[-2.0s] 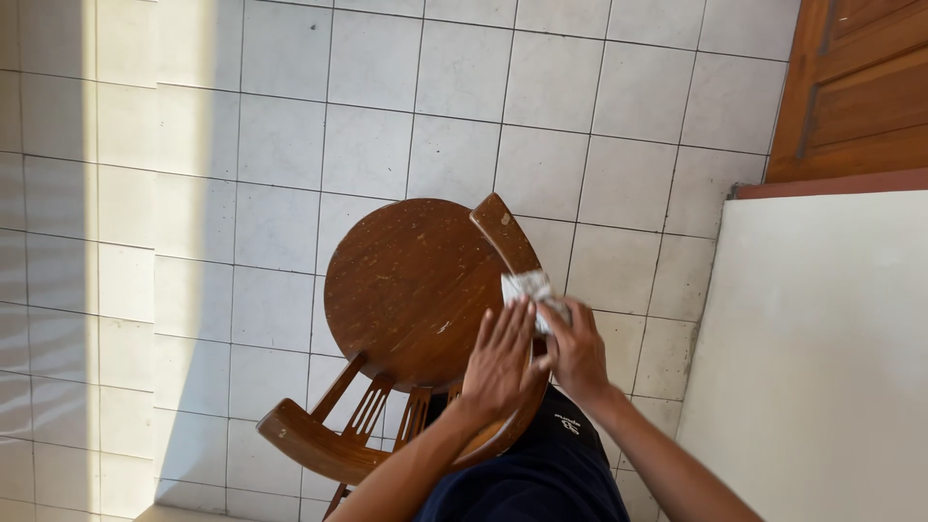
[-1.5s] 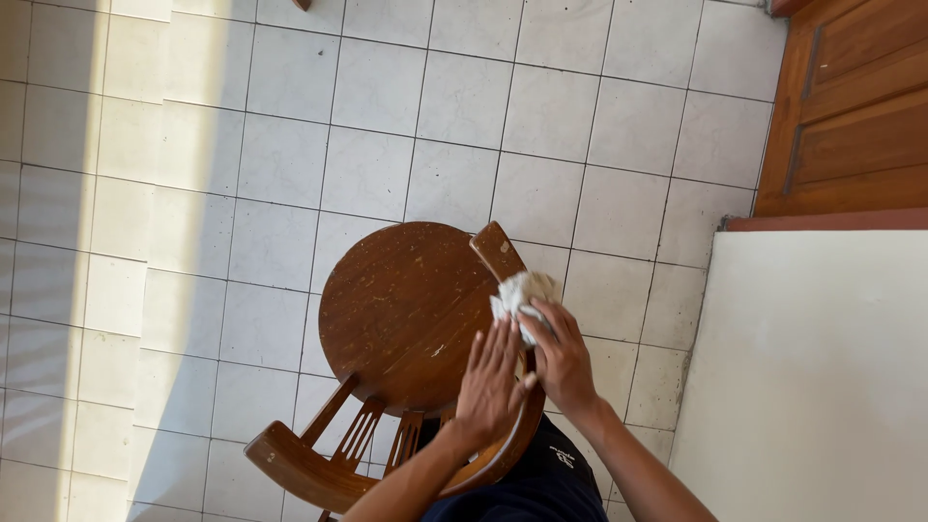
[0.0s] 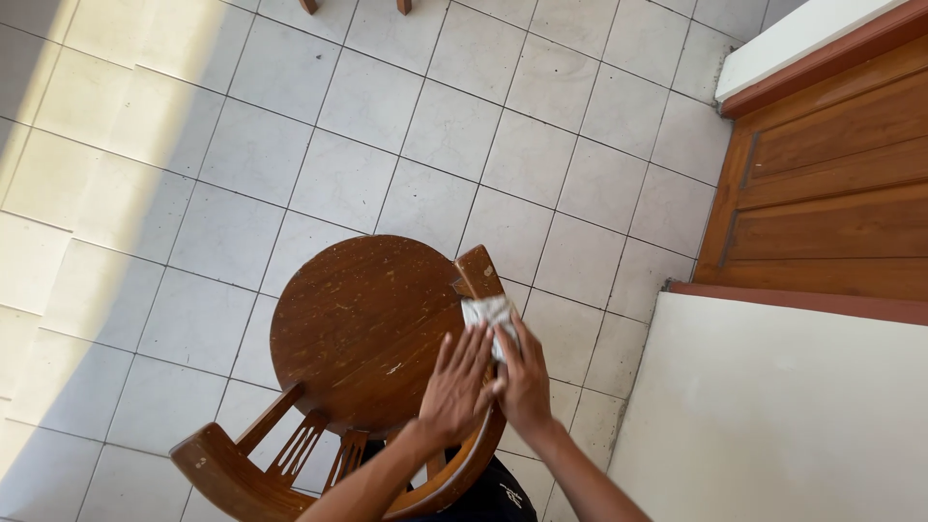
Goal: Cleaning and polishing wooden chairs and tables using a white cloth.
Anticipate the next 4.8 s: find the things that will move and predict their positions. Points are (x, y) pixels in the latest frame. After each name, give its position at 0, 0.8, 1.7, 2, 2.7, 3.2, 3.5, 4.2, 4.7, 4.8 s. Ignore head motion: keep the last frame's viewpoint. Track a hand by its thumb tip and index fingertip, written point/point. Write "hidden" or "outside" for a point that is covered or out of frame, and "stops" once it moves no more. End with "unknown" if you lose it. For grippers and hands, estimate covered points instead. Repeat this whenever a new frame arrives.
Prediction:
white cloth: (489, 318) (491, 310) (443, 272) (459, 392) (458, 393) (395, 478) (410, 466) outside (337, 508) (314, 514)
left hand: (504, 383)/(488, 330) (486, 370)/(476, 328) (431, 436)/(442, 413) (393, 435)/(417, 423) (339, 447)/(364, 442) (314, 461)/(344, 451) (326, 481)/(343, 471) (327, 487)/(348, 474) (318, 491)/(344, 473) (313, 492)/(340, 471)
right hand: (503, 357)/(500, 326) (494, 344)/(478, 323) (460, 312)/(449, 302) (470, 405)/(458, 393) (461, 415)/(441, 402) (376, 504)/(395, 480) (389, 499)/(392, 475) outside/(308, 521) outside/(320, 510) outside/(307, 510)

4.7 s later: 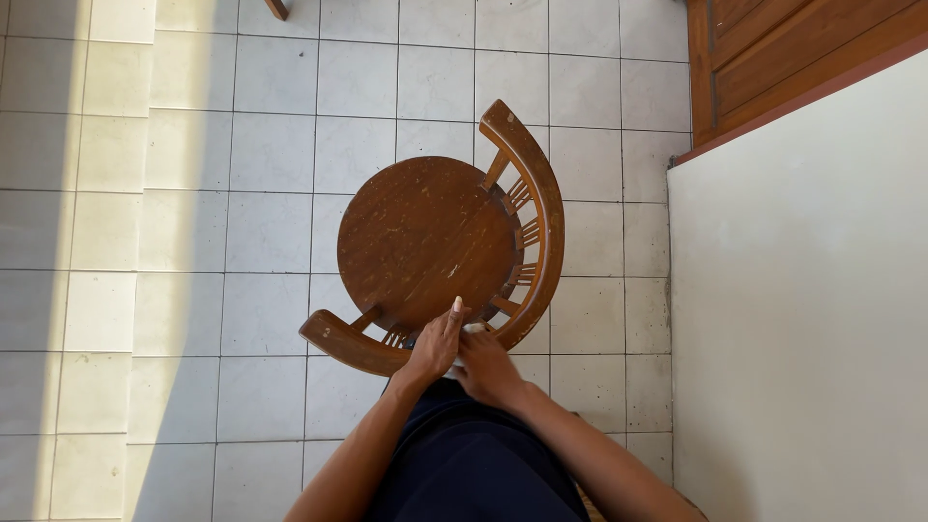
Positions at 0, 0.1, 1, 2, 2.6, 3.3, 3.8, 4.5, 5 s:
white cloth: (470, 336) (454, 343) (472, 329) (349, 325) (298, 311) (297, 327) (316, 321) (345, 335) (381, 372)
left hand: (455, 302)/(465, 312) (451, 305)/(461, 313) (353, 283)/(382, 301) (291, 252)/(336, 275) (282, 256)/(321, 281) (253, 268)/(298, 286) (279, 273)/(318, 292) (334, 299)/(351, 311) (340, 367)/(357, 349)
right hand: (457, 365)/(457, 343) (452, 369)/(446, 343) (459, 349)/(462, 332) (358, 350)/(364, 328) (304, 335)/(293, 303) (291, 359)/(284, 347) (316, 355)/(307, 334) (333, 357)/(338, 318) (360, 395)/(375, 369)

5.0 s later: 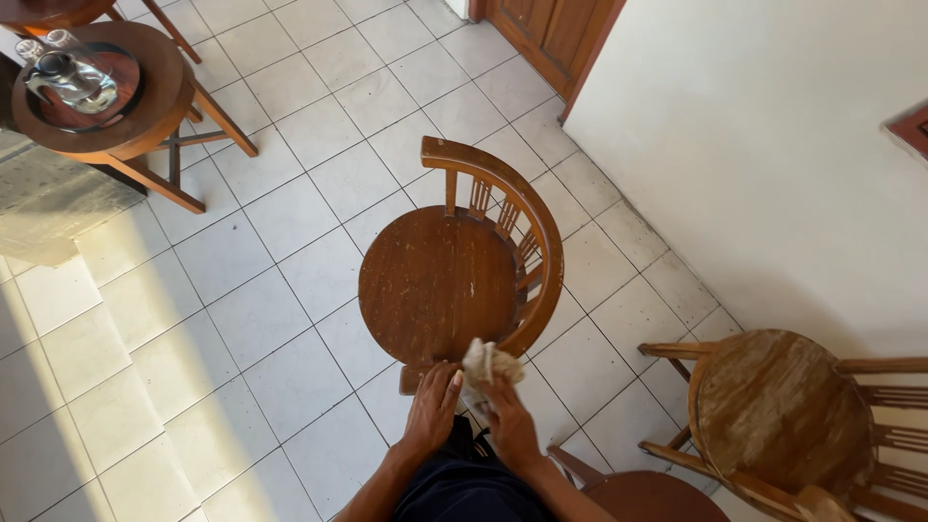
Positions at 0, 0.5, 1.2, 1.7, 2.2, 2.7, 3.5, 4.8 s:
white cloth: (489, 368) (514, 452) (492, 420) (480, 382) (406, 393) (409, 389) (505, 429) (524, 336)
left hand: (459, 376)/(458, 365) (503, 419)/(495, 417) (494, 455)/(486, 436) (403, 361)/(404, 356) (421, 353)/(423, 356) (414, 345)/(416, 345) (416, 351)/(418, 351) (491, 344)/(490, 335)
right hand: (486, 396)/(482, 370) (537, 448)/(532, 429) (513, 436)/(506, 414) (501, 385)/(512, 401) (409, 395)/(424, 406) (417, 392)/(437, 400) (491, 416)/(517, 427) (526, 338)/(535, 336)

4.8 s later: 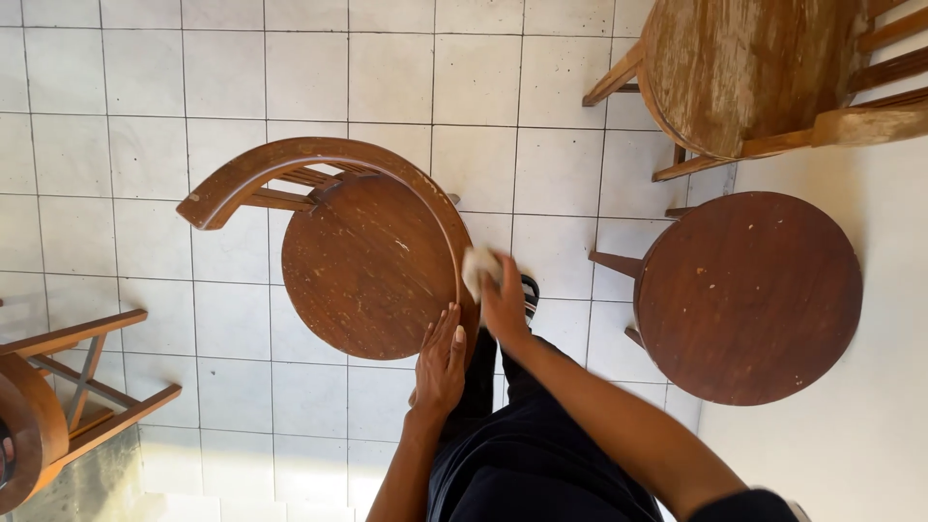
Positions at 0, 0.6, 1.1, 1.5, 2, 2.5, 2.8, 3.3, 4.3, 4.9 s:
white cloth: (480, 268) (470, 248) (439, 187) (448, 199) (448, 176) (273, 129) (335, 126) (306, 125) (200, 194) (339, 129)
left hand: (457, 330)/(453, 305) (449, 322)/(449, 304) (432, 289)/(443, 302) (411, 243)/(431, 266) (331, 158)/(320, 152) (265, 164)/(253, 161) (273, 165)/(251, 165) (283, 155)/(245, 164) (307, 197)/(255, 164) (308, 208)/(248, 169)
right hand: (483, 270)/(489, 254) (470, 255)/(476, 233) (448, 187)/(436, 179) (446, 198)/(454, 182) (444, 176)/(448, 169) (289, 144)/(267, 117) (329, 123)/(343, 125) (292, 120)/(317, 130) (196, 192)/(191, 205) (321, 142)/(340, 134)

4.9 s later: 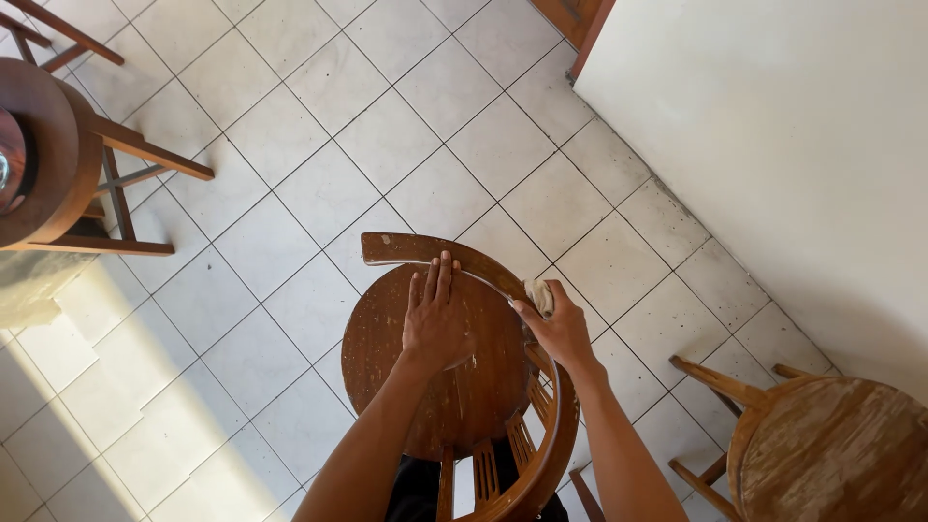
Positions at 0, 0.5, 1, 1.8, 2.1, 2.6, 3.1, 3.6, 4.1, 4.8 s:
white cloth: (539, 296) (515, 330) (468, 432) outside outside outside outside outside outside outside
brown wooden chair with curved backrest: (444, 362) (426, 379) (400, 419) (340, 469) (325, 477) (352, 486) (347, 506) outside outside outside
left hand: (463, 331)/(450, 262) (427, 360)/(420, 297) (387, 426)/(388, 369) outside/(226, 497) (163, 486)/(137, 446) (292, 496)/(262, 443) outside/(260, 474) outside outside outside
right hand: (521, 297)/(533, 292) (485, 339)/(512, 319) (440, 432)/(475, 416) outside outside outside outside outside outside outside

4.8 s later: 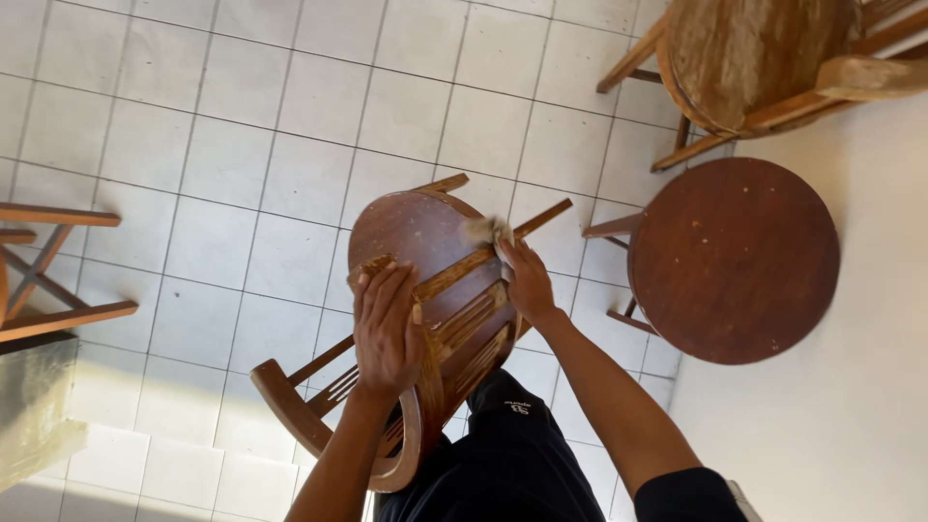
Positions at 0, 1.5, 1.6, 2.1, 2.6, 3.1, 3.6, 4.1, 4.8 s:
white cloth: (490, 233) (482, 299) (475, 293) (487, 254) (467, 259) (474, 251) (462, 232) (453, 225) (502, 263)
brown wooden chair with curved backrest: (428, 304) (426, 312) (426, 308) (417, 291) (391, 274) (389, 256) (421, 236) (427, 242) (427, 251)
left hand: (410, 310)/(412, 270) (441, 259)/(436, 232) (434, 253)/(431, 227) (404, 239)/(405, 211) (422, 295)/(386, 241) (403, 258)/(383, 212) (397, 233)/(377, 192) (388, 256)/(385, 218) (395, 244)/(394, 210)
right hand: (516, 270)/(501, 237) (486, 278)/(512, 274) (501, 277)/(498, 282) (477, 260)/(475, 245) (470, 273)/(468, 258) (467, 266)/(479, 248) (456, 251)/(462, 225) (451, 250)/(446, 223) (494, 297)/(487, 270)

